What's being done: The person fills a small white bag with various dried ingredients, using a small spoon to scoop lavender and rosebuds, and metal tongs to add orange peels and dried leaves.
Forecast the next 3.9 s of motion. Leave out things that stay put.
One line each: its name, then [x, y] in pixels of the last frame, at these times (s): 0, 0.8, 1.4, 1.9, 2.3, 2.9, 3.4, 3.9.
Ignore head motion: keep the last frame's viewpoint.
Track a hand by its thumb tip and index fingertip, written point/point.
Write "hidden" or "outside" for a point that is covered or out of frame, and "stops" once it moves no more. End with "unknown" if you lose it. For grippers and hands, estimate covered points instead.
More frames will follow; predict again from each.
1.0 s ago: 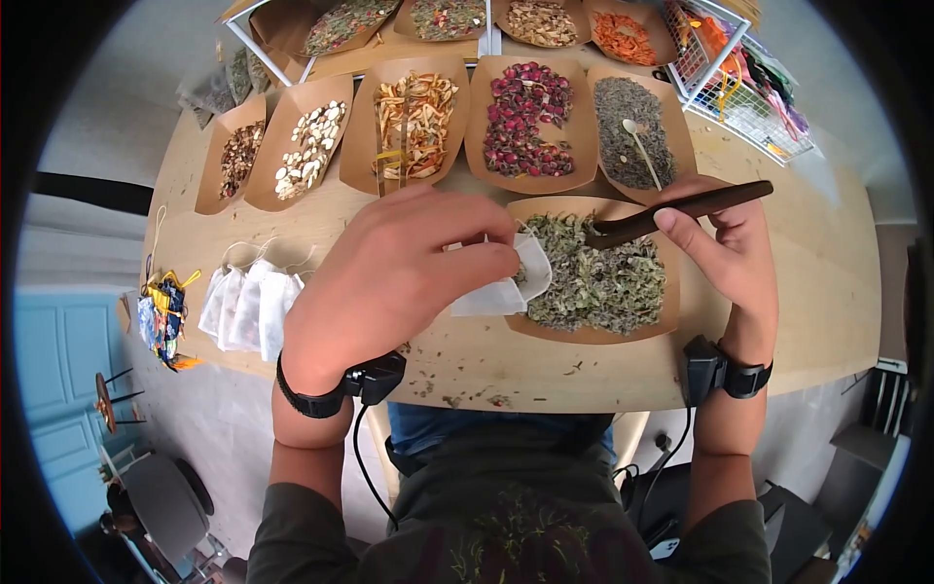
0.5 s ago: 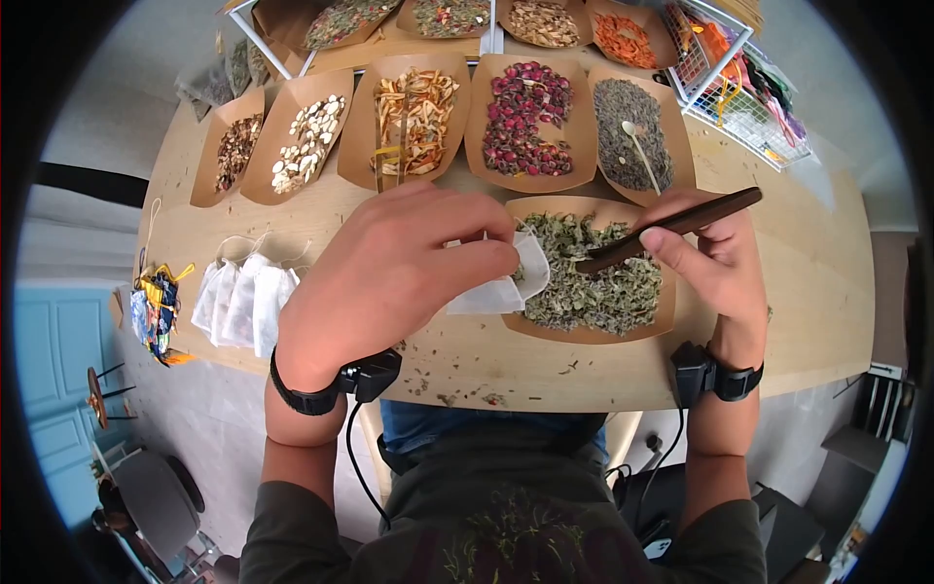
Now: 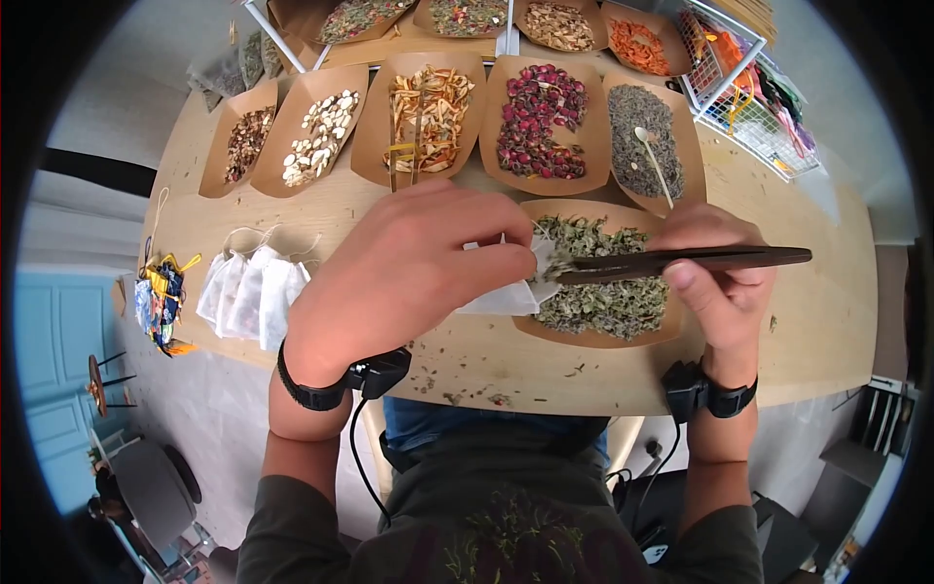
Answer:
small white drawstring bag: [511, 285] [526, 249] [540, 244] [563, 319] [550, 301] [547, 314] [531, 342] [438, 349]
dark brown wooden tongs: [683, 263] [688, 227] [650, 263] hidden hidden hidden hidden hidden
left hand: [484, 280]/[510, 265] [490, 254]/[503, 239] [490, 237]/[506, 225] [518, 287]/[533, 283] [527, 296]/[549, 252] [548, 360]/[587, 263] [522, 338]/[551, 294] [417, 332]/[429, 310]
right hand: [658, 273]/[657, 252] [664, 246]/[660, 219] [705, 306]/[697, 265] [594, 322]/[587, 233] [604, 291]/[603, 280] [578, 304]/[571, 292] [615, 299]/[615, 294] [604, 311]/[608, 296]

